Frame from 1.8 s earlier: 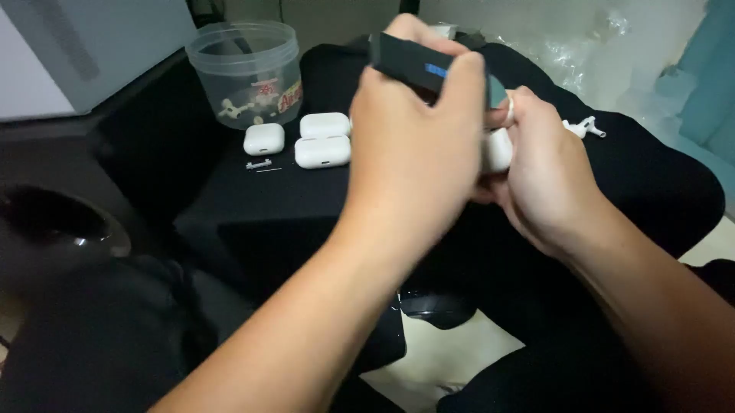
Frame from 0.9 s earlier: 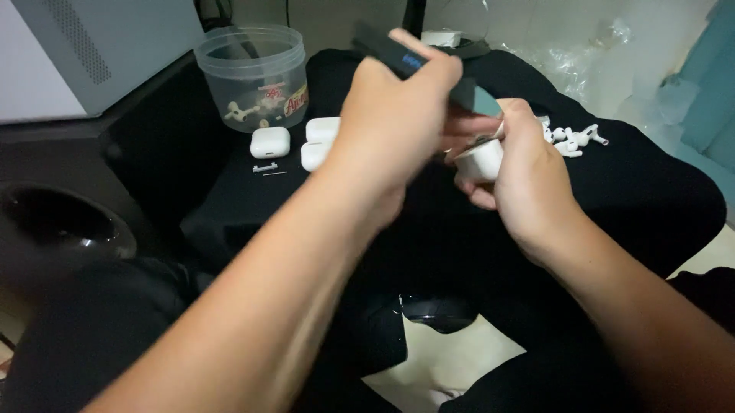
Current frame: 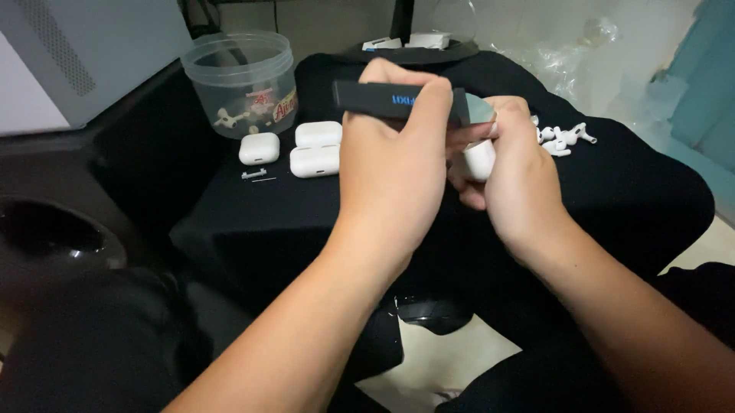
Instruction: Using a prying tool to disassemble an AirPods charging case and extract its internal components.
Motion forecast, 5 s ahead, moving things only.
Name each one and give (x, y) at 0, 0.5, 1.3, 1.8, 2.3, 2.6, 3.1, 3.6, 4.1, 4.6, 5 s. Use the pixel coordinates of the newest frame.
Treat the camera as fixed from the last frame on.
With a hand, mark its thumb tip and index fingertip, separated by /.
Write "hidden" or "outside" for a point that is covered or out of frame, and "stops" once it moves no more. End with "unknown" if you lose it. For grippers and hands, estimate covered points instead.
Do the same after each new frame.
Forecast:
black iFixit prying tool: (411, 103) (406, 91) (408, 90) (533, 189) (392, 92) (392, 80) (381, 97) (384, 102) (417, 122) (385, 104) (408, 126)
white AirPods case body: (478, 161) (468, 163) (474, 158) (481, 149) (489, 138) (476, 146) (462, 161) (458, 169) (452, 167) (447, 164) hidden
white AirPods case lid: hidden hidden hidden hidden (501, 90) (500, 103) (485, 120) (480, 128) (484, 117) (468, 124) (473, 117)
left hand: (441, 90)/(437, 96) (432, 85)/(431, 95) (436, 78)/(435, 84) (519, 147)/(540, 120) (426, 68)/(421, 75) (430, 61)/(416, 67) (417, 74)/(404, 90) (412, 80)/(406, 98) (462, 96)/(452, 108) (415, 79)/(415, 93) (454, 94)/(452, 109)
right hand: (502, 107)/(472, 128) (497, 108)/(471, 129) (505, 104)/(475, 114) (515, 97)/(484, 107) (503, 92)/(493, 53) (502, 109)/(504, 75) (477, 141)/(490, 94) (471, 150)/(483, 99) (466, 139)/(485, 96) (457, 146)/(472, 95) (457, 136)/(467, 99)

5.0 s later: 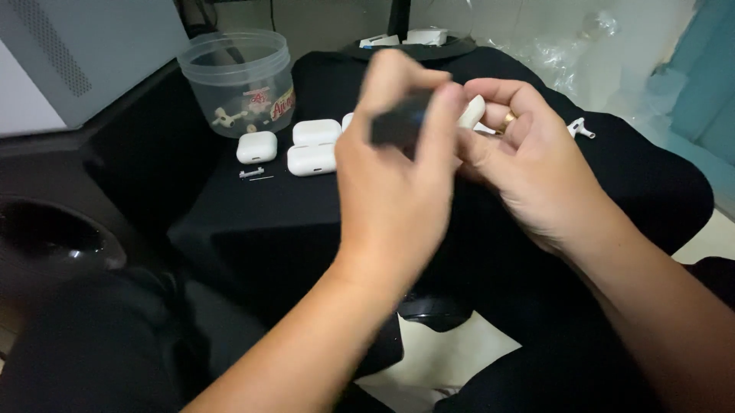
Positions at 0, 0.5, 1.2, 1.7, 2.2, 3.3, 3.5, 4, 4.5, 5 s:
black iFixit prying tool: (404, 122) (441, 138) (365, 92) (356, 90) (366, 80) (385, 89) (393, 96) (375, 91) (399, 100) (399, 102)
white AirPods case body: hidden hidden (449, 153) (474, 141) (501, 132) (507, 143) (509, 143) (491, 160) stops
white AirPods case lid: (471, 112) (464, 114) (454, 116) (464, 106) (480, 105) (492, 114) (497, 114) (503, 122) (509, 119) (507, 117)
left hand: (449, 89)/(447, 104) (473, 105)/(471, 112) (380, 62)/(385, 74) (370, 58)/(374, 71) (402, 52)/(400, 61) (428, 73)/(428, 76) (435, 81)/(437, 82) (412, 78)/(399, 73) (459, 95)/(423, 96) (461, 98)/(424, 103)
right hand: (454, 131)/(465, 95) (451, 134)/(457, 101) (476, 105)/(466, 85) (487, 69)/(437, 108) (512, 69)/(449, 106) (513, 86)/(448, 122) (516, 87)/(453, 121) (514, 95)/(488, 112) (515, 112)/(482, 99) (508, 106)/(481, 102)

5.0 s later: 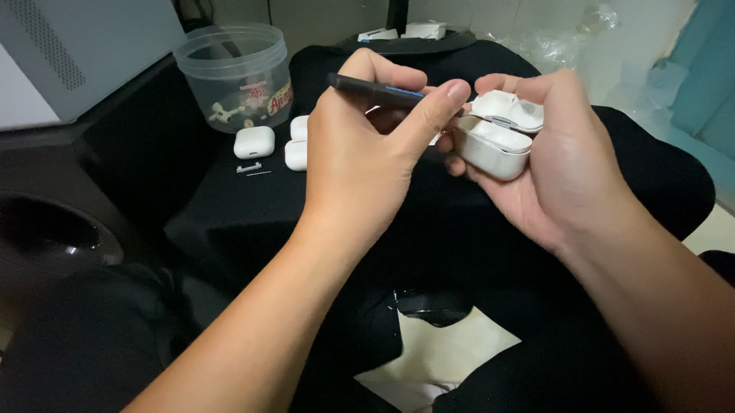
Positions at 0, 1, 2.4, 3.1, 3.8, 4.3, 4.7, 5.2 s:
black iFixit prying tool: (397, 95) (397, 94) (405, 105) (394, 103) (359, 89) (363, 96) (385, 123) (389, 122)
white AirPods case body: (491, 149) (495, 148) (508, 143) (499, 154) (492, 172) (530, 154) (541, 157) (537, 158)
white AirPods case lid: (508, 110) (510, 107) (529, 106) (509, 120) (491, 139) (534, 119) (547, 126) (542, 125)
white plastic lid liner: (509, 110) (510, 106) (529, 102) (509, 115) (412, 174) (410, 175) (408, 136) (414, 136)
left hand: (460, 90)/(423, 96) (456, 82)/(423, 89) (449, 92)/(427, 80) (432, 84)/(411, 79) (391, 53)/(390, 92) (363, 110)/(390, 107) (406, 141)/(387, 134) (397, 144)/(391, 122)
right hand: (509, 99)/(481, 95) (520, 96)/(489, 83) (535, 101)/(503, 78) (494, 120)/(463, 99) (487, 129)/(457, 126) (532, 105)/(489, 102) (545, 115)/(505, 108) (540, 108)/(500, 111)

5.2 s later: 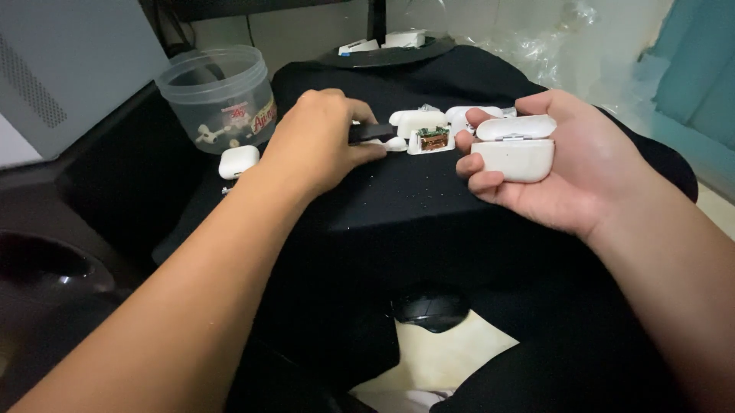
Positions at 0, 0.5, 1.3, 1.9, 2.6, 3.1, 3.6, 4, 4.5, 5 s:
black iFixit prying tool: (370, 132) (377, 131) (383, 119) (383, 122) (355, 101) (366, 108) (372, 110) (371, 112) (361, 113) (349, 121)
white AirPods case body: (513, 159) (473, 157) (474, 175) (455, 148) (461, 133) (461, 136) (452, 148) (452, 149) (452, 142) (452, 137)
white AirPods case lid: (516, 127) (465, 126) (470, 136) (439, 114) (446, 100) (442, 106) (431, 119) (432, 120) (431, 113) (434, 107)
left hand: (380, 153)/(372, 132) (391, 148)/(375, 136) (423, 119)/(412, 149) (416, 114)/(410, 150) (417, 105)/(416, 108) (410, 99)/(416, 122) (405, 111)/(413, 132) (414, 116)/(431, 117) (414, 109)/(417, 116) (415, 110)/(420, 108)
right hand: (513, 111)/(475, 116) (462, 109)/(416, 114) (474, 95)/(419, 134) (465, 80)/(409, 121) (480, 54)/(403, 106) (476, 59)/(395, 109) (458, 77)/(401, 132) (455, 81)/(392, 121) (460, 71)/(379, 109) (455, 63)/(368, 107)

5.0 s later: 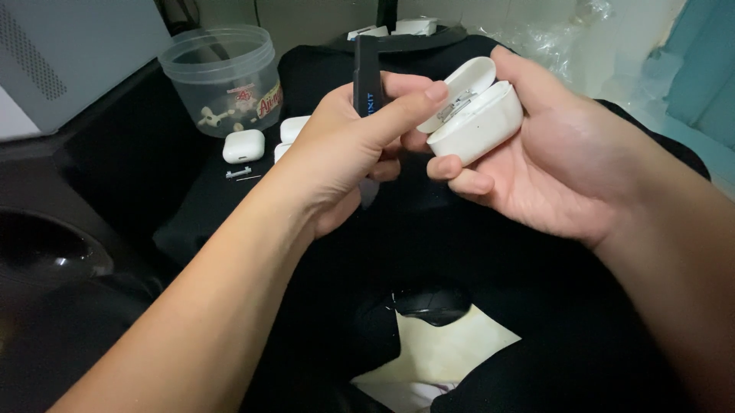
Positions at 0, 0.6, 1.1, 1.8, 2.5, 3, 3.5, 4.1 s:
black iFixit prying tool: (367, 103) (367, 106) (372, 91) (370, 67) (384, 81) (387, 81) (395, 86) (467, 133)
white AirPods case body: (475, 124) (475, 124) (472, 131) (468, 135) (469, 140) (468, 139) (469, 142) (512, 120)
left hand: (440, 94)/(441, 94) (435, 89)/(438, 100) (430, 98)/(427, 99) (416, 42)/(413, 54) (432, 59)/(427, 63) (430, 63)/(429, 69) (452, 81)/(442, 77) (508, 111)/(516, 115)
right hand: (484, 45)/(388, 90) (481, 57)/(384, 90) (469, 78)/(403, 104) (468, 82)/(427, 121) (457, 94)/(439, 118) (466, 90)/(440, 120) (457, 96)/(431, 116) (478, 115)/(491, 109)

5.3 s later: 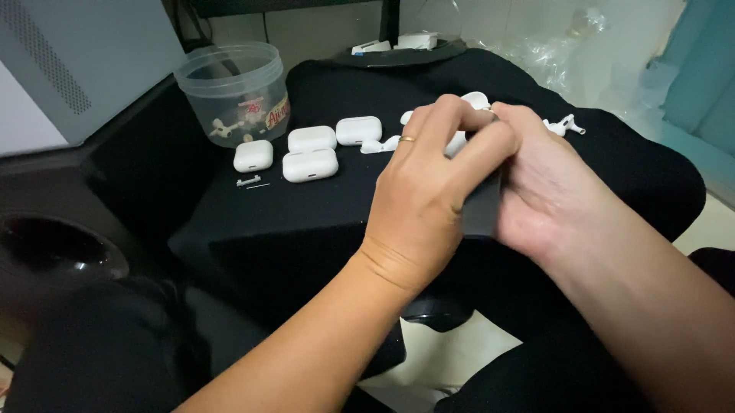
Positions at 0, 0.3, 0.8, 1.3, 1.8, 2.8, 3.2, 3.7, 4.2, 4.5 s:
black iFixit prying tool: (482, 195) (377, 94) (382, 101) (392, 115) (436, 132) (407, 99) (370, 91) (410, 96) (397, 95) (383, 94)
white AirPods case body: (457, 142) (490, 131) (484, 134) (470, 155) (495, 134) (470, 150) (478, 152) (502, 128) (508, 122) (507, 124)
white AirPods case lid: (473, 102) (473, 106) (473, 105) (456, 117) (488, 98) (451, 125) (434, 115) (442, 118) (444, 125) (437, 129)
left hand: (476, 164)/(501, 155) (431, 98)/(423, 82) (433, 107)/(427, 89) (440, 146)/(439, 128) (451, 154)/(463, 139) (430, 127)/(440, 129) (411, 125)/(421, 134) (451, 143)/(437, 121) (427, 116)/(428, 133) (418, 109)/(419, 140)
right hand: (475, 124)/(498, 129) (490, 110)/(444, 103) (485, 111)/(459, 114) (463, 130)/(429, 137) (492, 113)/(469, 109) (470, 119)/(405, 116) (454, 106)/(436, 127) (469, 105)/(451, 101) (452, 118)/(435, 118) (452, 129)/(436, 125)

